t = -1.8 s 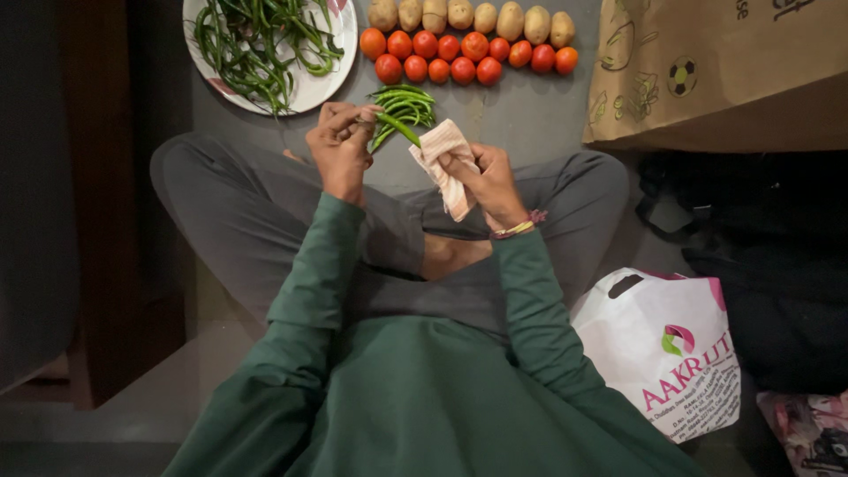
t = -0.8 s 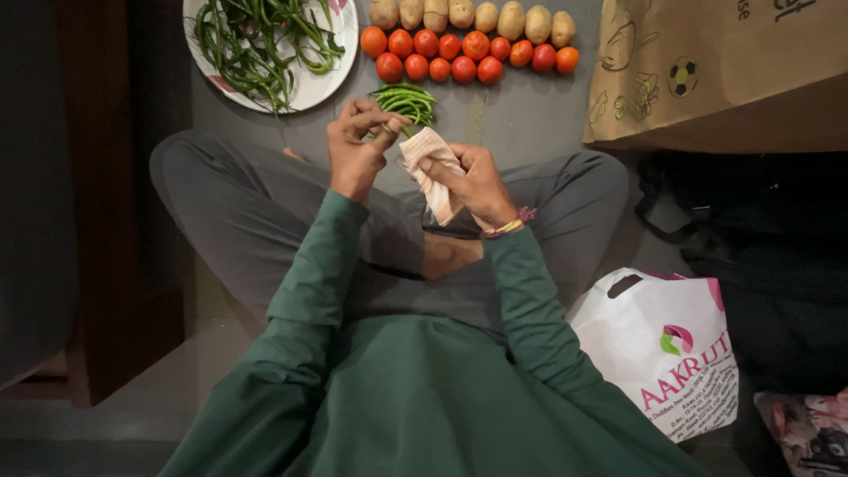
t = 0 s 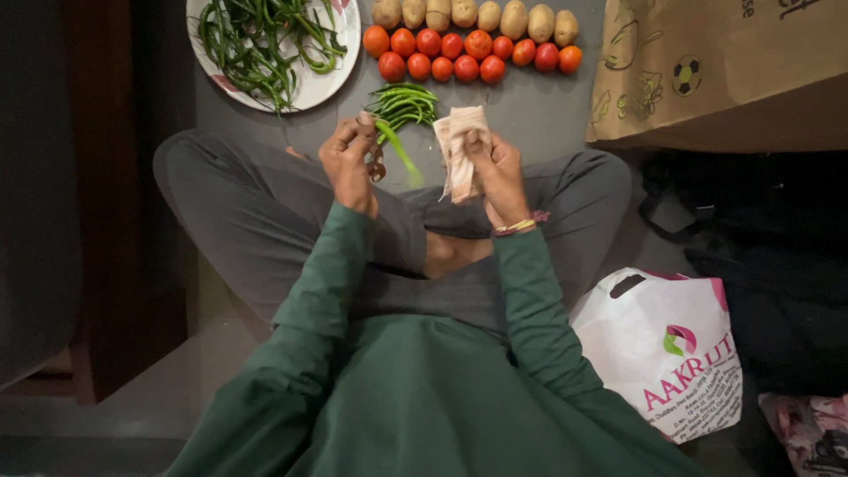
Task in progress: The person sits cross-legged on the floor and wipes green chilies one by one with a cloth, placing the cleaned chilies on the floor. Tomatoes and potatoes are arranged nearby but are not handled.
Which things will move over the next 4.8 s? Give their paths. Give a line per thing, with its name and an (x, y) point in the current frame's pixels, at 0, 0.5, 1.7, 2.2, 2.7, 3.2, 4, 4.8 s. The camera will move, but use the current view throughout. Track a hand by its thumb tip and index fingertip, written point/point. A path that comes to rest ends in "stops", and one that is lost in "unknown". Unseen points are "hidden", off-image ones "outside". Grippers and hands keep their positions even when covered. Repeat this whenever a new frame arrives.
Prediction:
pale peach cloth: (460, 148) (442, 153) (445, 192) (441, 150) (465, 162) (441, 174) (431, 182) (460, 157)
long green chili: (400, 151) hidden (359, 130) (432, 172) (423, 168) (419, 157) (414, 142) (428, 145)
left hand: (369, 113)/(372, 131) (416, 147)/(415, 138) (326, 92)/(347, 104) (411, 134)/(414, 136) (402, 124)/(408, 130) (426, 145)/(421, 131) (403, 128)/(404, 124) (404, 154)/(408, 153)
right hand: (471, 134)/(457, 140) (436, 141)/(426, 141) (441, 185)/(432, 192) (468, 134)/(439, 133) (485, 142)/(435, 133) (448, 142)/(419, 149) (427, 155)/(411, 172) (474, 139)/(456, 148)

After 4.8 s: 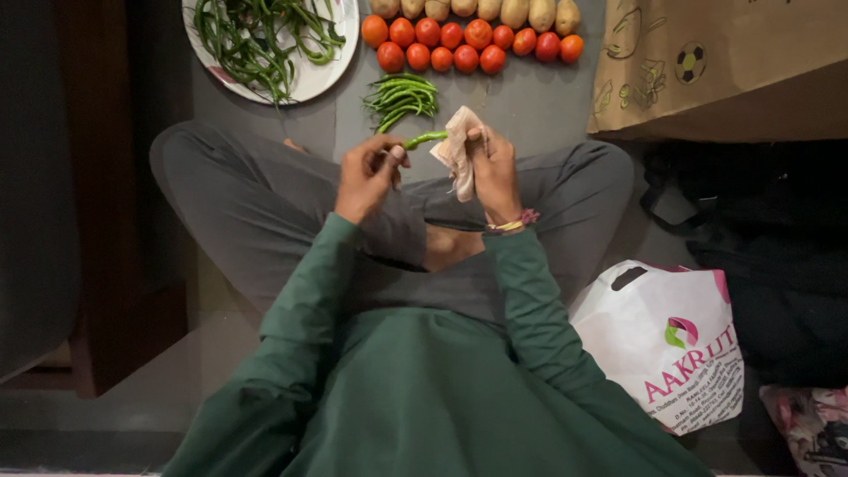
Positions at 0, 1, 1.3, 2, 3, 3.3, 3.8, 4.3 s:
pale peach cloth: (460, 150) (436, 146) (439, 154) (427, 159) (434, 159) (434, 167) (445, 174) (448, 165)
long green chili: (427, 138) (438, 114) (437, 117) (403, 131) (404, 129) (404, 135) (375, 117) (417, 150)
left hand: (403, 147)/(407, 146) (431, 167)/(425, 171) (413, 132)/(416, 127) (395, 112)/(401, 115) (397, 113)/(400, 109) (394, 116)/(398, 114) (358, 97)/(366, 98) (416, 132)/(417, 130)
right hand: (474, 132)/(455, 140) (437, 142)/(430, 141) (437, 151)/(430, 148) (421, 160)/(416, 158) (429, 160)/(421, 154) (422, 172)/(418, 166) (437, 177)/(435, 181) (438, 157)/(431, 154)

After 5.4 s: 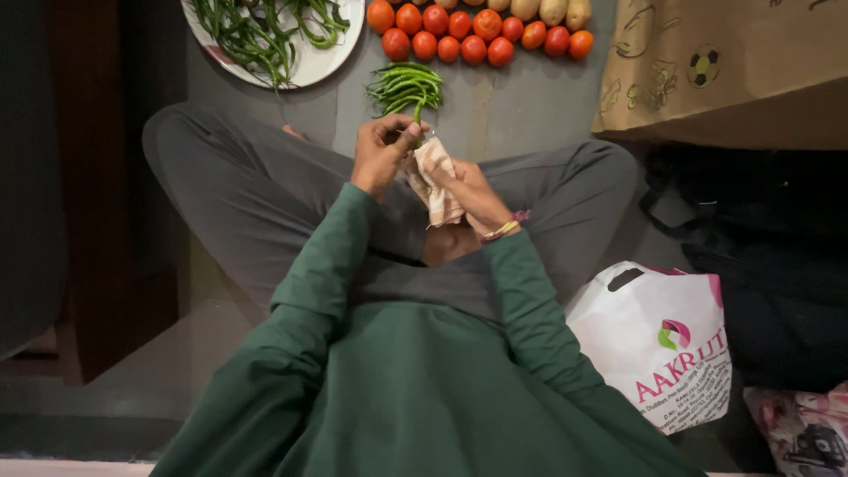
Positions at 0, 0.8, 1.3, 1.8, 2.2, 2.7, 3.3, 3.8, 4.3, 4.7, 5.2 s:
pale peach cloth: (436, 179) (445, 183) (441, 162) (442, 161) (433, 161) (452, 144) (451, 139) (442, 151) (464, 133) (434, 148) (448, 132)
long green chili: (419, 122) (370, 119) (418, 125) (411, 113) (454, 140) (446, 145) (436, 152) (461, 122) (439, 149) (453, 113) (427, 148)
left hand: (418, 126)/(424, 128) (355, 95)/(374, 99) (412, 136)/(418, 115) (409, 137)/(408, 119) (432, 148)/(431, 138) (433, 158)/(433, 154) (430, 161)/(429, 156) (426, 161)/(421, 147) (428, 161)/(426, 153) (420, 152)/(420, 146) (423, 157)/(419, 150)
right hand: (430, 165)/(416, 167) (443, 170)/(433, 181) (462, 152)/(434, 146) (463, 153)/(439, 147) (439, 164)/(428, 155) (457, 140)/(447, 135) (458, 139)/(449, 135) (438, 148)/(436, 140) (464, 130)/(462, 125) (432, 150)/(427, 148) (445, 131)/(444, 126)

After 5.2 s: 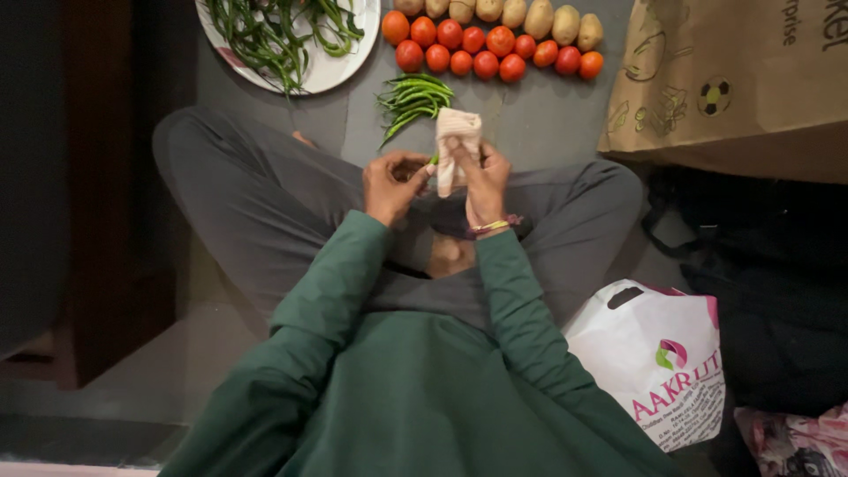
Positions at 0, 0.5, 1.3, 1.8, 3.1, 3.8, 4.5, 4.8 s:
pale peach cloth: (457, 144) (481, 171) (450, 127) (445, 110) (499, 149) (488, 143) (473, 148) (469, 155)
long green chili: (436, 159) (438, 140) (429, 88) (425, 70) hidden hidden hidden hidden
small green chili: hidden hidden hidden hidden hidden outside (477, 124) (484, 123)
left hand: (430, 168)/(427, 161) (415, 147)/(409, 139) (403, 93)/(404, 82) (400, 74)/(404, 62) outside outside (466, 146)/(470, 152) (460, 157)/(464, 163)
right hand: (454, 144)/(454, 138) (489, 137)/(486, 139) (454, 94)/(463, 92) (449, 76)/(460, 74) (527, 130)/(497, 118) (516, 129)/(485, 122) (504, 145)/(468, 144) (472, 152)/(468, 140)

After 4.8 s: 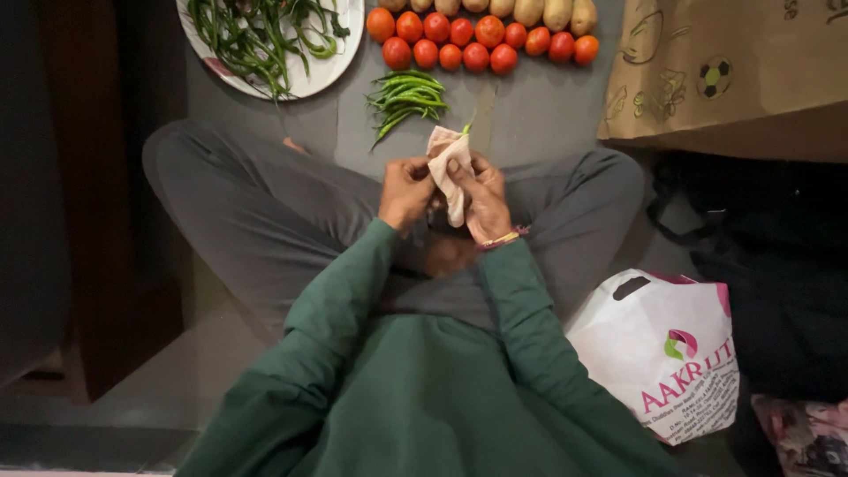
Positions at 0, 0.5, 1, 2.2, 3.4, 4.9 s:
pale peach cloth: (450, 167) (462, 155) (512, 128) (475, 141) (448, 156) (434, 167)
small green chili: (465, 133) (450, 176) (452, 189) (452, 177) hidden hidden
left hand: (443, 168)/(448, 173) (443, 178)/(449, 185) (440, 202)/(449, 210) (439, 194)/(445, 199) (436, 182)/(437, 180) (422, 179)/(430, 168)
right hand: (453, 163)/(449, 151) (470, 136)/(462, 137) (537, 109)/(519, 100) (488, 120)/(475, 118) (444, 146)/(443, 139) (435, 162)/(430, 153)

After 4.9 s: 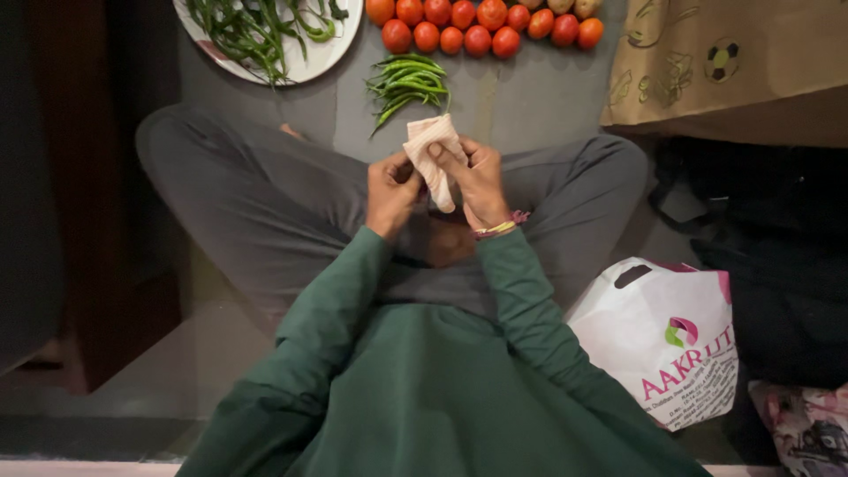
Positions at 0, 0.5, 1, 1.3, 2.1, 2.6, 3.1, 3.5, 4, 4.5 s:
pale peach cloth: (435, 155) (443, 146) (435, 157) (438, 154) (441, 143) (445, 143) (436, 147) (456, 133) (468, 124) (474, 124)
small green chili: hidden (431, 172) (432, 124) (441, 118) (437, 114) (434, 112) (410, 120) (415, 126) (441, 148) (452, 160)
left hand: (422, 167)/(430, 156) (428, 158)/(435, 180) (427, 172)/(432, 158) (430, 165)/(437, 163) (434, 166)/(440, 158) (408, 117)/(415, 109) (394, 104)/(404, 101) (396, 122)/(405, 121) (428, 163)/(431, 153) (443, 182)/(446, 179)
right hand: (435, 150)/(430, 140) (450, 133)/(439, 136) (433, 160)/(428, 140) (435, 147)/(429, 142) (441, 136)/(433, 140) (441, 135)/(439, 134) (429, 143)/(428, 135) (453, 125)/(453, 124) (471, 117)/(464, 115) (481, 122)/(471, 120)

